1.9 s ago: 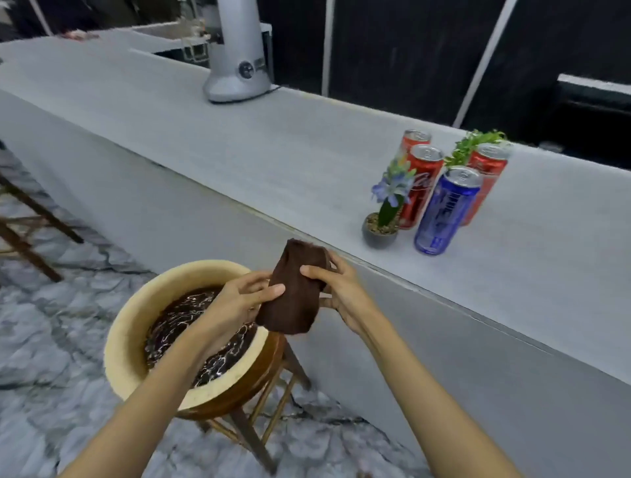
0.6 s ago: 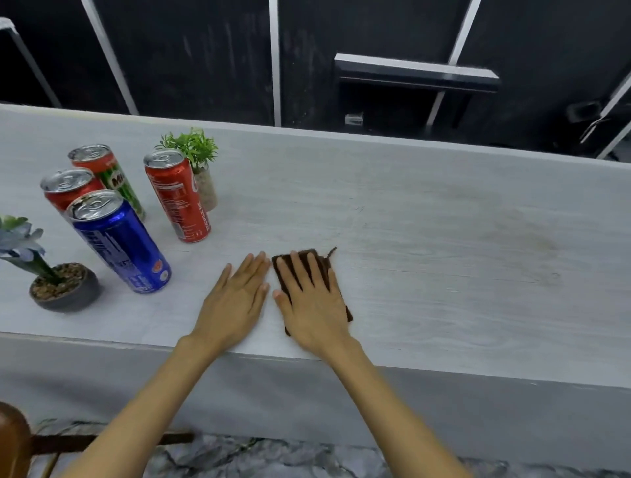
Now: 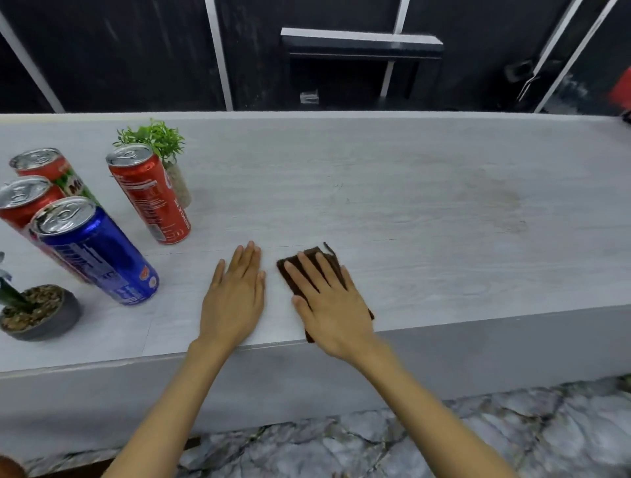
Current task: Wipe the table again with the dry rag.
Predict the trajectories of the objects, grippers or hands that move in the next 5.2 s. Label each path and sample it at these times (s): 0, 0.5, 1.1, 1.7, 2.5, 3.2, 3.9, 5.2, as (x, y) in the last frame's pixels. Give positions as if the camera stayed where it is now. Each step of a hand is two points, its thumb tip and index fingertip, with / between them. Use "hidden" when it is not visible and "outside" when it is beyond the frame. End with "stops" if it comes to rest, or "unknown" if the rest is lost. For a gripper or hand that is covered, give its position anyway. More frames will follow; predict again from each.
dark brown rag: (321, 290) (369, 275) (496, 274) (516, 249) (560, 214) (526, 172) (489, 162) (453, 153)
left hand: (261, 273)/(253, 243) (315, 260)/(309, 232) (425, 240)/(408, 217) (442, 234)/(424, 212) (435, 205)/(420, 186) (434, 200)/(411, 185) (428, 201)/(403, 187) (422, 198)/(394, 185)
right hand: (298, 293)/(288, 257) (344, 276)/(341, 242) (479, 276)/(459, 243) (497, 249)/(487, 220) (540, 208)/(538, 188) (511, 169)/(506, 152) (476, 158)/(465, 146) (444, 153)/(433, 139)

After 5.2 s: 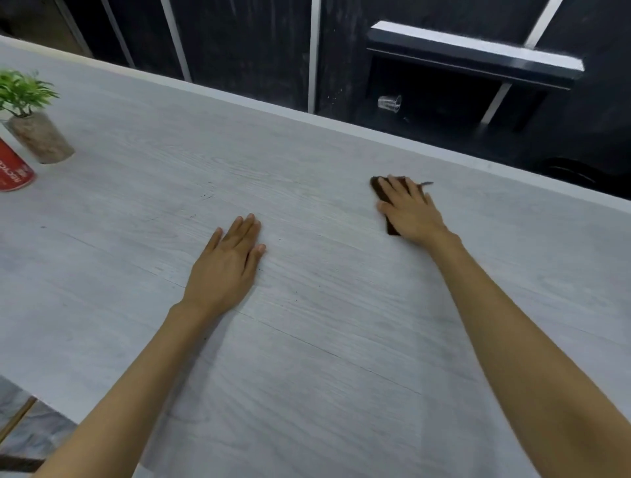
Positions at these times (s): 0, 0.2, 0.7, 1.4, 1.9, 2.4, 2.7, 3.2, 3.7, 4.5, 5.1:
dark brown rag: (402, 205) (328, 246) (346, 245) (227, 242) (278, 212) (346, 189) (228, 198) (278, 157) (294, 158) (289, 144) (309, 196)
left hand: (260, 245)/(256, 217) (255, 243)/(253, 216) (178, 246)/(190, 216) (152, 237)/(166, 209) (157, 228)/(162, 200) (143, 222)/(144, 199) (139, 219)/(138, 196) stops
right hand: (382, 200)/(383, 177) (305, 244)/(299, 211) (317, 237)/(327, 207) (197, 233)/(214, 207) (251, 204)/(261, 179) (324, 182)/(329, 161) (202, 197)/(199, 172) (255, 154)/(257, 134) (277, 157)/(273, 137) (270, 143)/(272, 125) (289, 194)/(288, 170)

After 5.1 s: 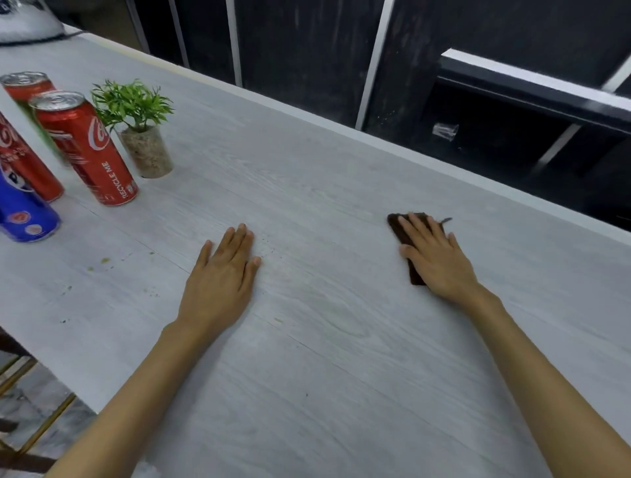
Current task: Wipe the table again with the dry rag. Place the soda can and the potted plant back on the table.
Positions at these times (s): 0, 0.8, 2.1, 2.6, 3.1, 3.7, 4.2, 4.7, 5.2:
dark brown rag: (425, 248) (297, 310) (273, 239) (321, 250) (335, 324) (133, 290) (85, 277) stops
blue Pepsi can: (23, 205) (23, 205) (23, 205) (23, 205) (23, 205) (23, 205) (23, 205) (70, 183) (129, 168)
red Coca-Cola can: (87, 149) (87, 149) (87, 149) (87, 149) (87, 149) (87, 149) (87, 149) (81, 140) (102, 116)
left hand: (256, 258)/(249, 226) (144, 270)/(178, 229) (137, 264)/(171, 229) (135, 267)/(170, 232) (101, 274)/(129, 237) outside/(19, 249) outside (3, 195)/outside (26, 175)/(4, 116)
right hand: (403, 243)/(401, 214) (259, 293)/(287, 258) (240, 230)/(252, 200) (289, 241)/(301, 212) (297, 306)/(320, 270) (75, 276)/(123, 255) (43, 214)/(96, 189) (52, 146)/(117, 134) (89, 125)/(157, 108)

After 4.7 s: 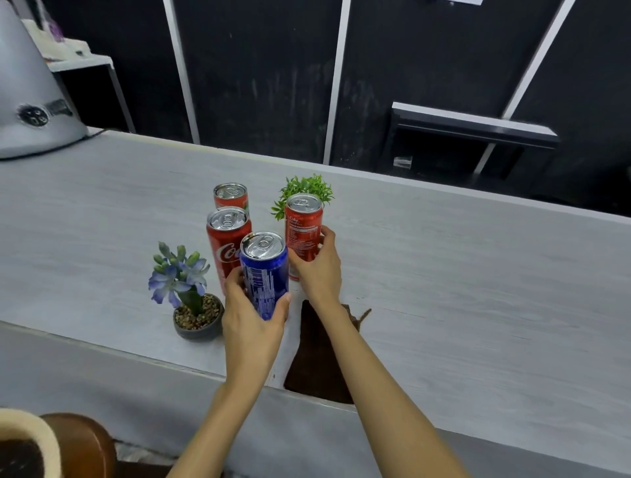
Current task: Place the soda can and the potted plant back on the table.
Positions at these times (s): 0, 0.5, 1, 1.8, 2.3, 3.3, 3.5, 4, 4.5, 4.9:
blue Pepsi can: (265, 275) (312, 248) (456, 215) (492, 183) (481, 185) (489, 193) stops
red Coca-Cola can: (304, 235) (364, 214) (513, 199) (552, 189) (536, 194) (541, 200) stops
red Coca-Cola can: (229, 246) (229, 246) (229, 246) (229, 246) (229, 246) (229, 246) (229, 246) (234, 250) (250, 235) (340, 183)
green leafy potted plant: (304, 193) (304, 193) (304, 193) (304, 193) (304, 193) (304, 193) (304, 193) (302, 211) (320, 198) (404, 168)
left hand: (290, 294)/(242, 261) (338, 269)/(296, 229) (488, 227)/(453, 195) (520, 188)/(496, 169) (509, 190)/(486, 172) (375, 232)/(354, 220) (328, 238)/(308, 226) (271, 250)/(209, 238) (285, 234)/(233, 218) (375, 185)/(341, 162)
right hand: (279, 245)/(315, 224) (344, 221)/(378, 199) (503, 202)/(530, 185) (547, 189)/(567, 179) (534, 195)/(553, 186) (422, 217)/(429, 203) (351, 235)/(355, 212) (290, 233)/(307, 210) (307, 217)/(321, 203) (390, 183)/(403, 174)

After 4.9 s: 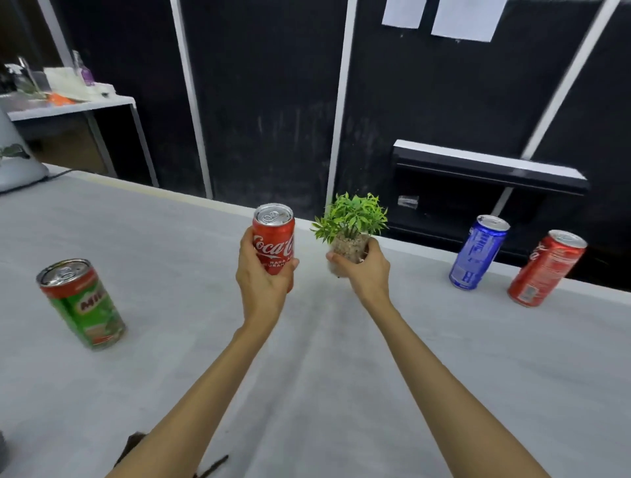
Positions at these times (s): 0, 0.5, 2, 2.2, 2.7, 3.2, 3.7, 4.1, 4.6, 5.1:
red Coca-Cola can: (273, 244) (360, 227) (375, 232) stops
green Milo can: (83, 304) (83, 304) (83, 304) (83, 304) (25, 317) (96, 245) (286, 214) (311, 202) (314, 207) (315, 217)
green leafy potted plant: (350, 233) (422, 233) (417, 238) stops
blue flower in gray pot: outside outside outside outside outside (52, 288) (241, 216) (272, 199) (274, 197) (271, 202)
left hand: (297, 257)/(255, 225) (384, 232)/(353, 206) (152, 390)/(116, 376) (59, 465)/outside (39, 419)/outside (105, 323)/(71, 295) (265, 252)/(243, 228) (289, 228)/(270, 208) (289, 229)/(266, 207) (256, 266)/(260, 257)
right hand: (328, 251)/(354, 239) (402, 243)/(428, 236) (233, 303)/(256, 276) (142, 319)/(187, 274) (80, 313)/(125, 275) (137, 249)/(173, 229) (283, 226)/(306, 217) (303, 216)/(324, 206) (304, 220)/(329, 209) (288, 254)/(297, 243)

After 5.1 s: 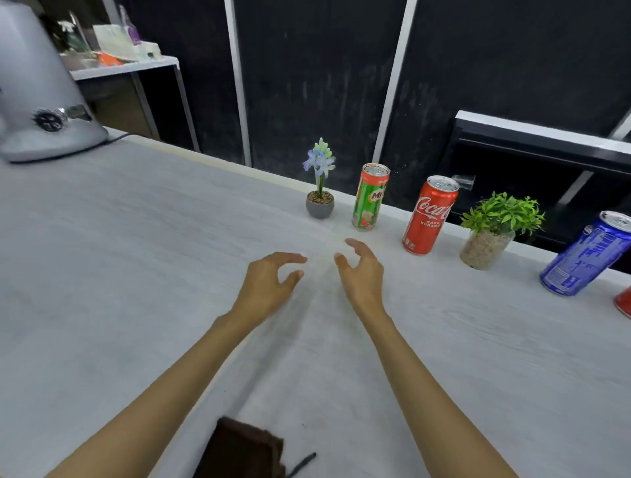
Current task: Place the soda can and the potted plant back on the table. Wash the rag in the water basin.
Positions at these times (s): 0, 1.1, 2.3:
dark brown rag: (242, 451) outside outside
left hand: (304, 267)/(307, 256) outside outside
right hand: (338, 253)/(347, 238) outside outside

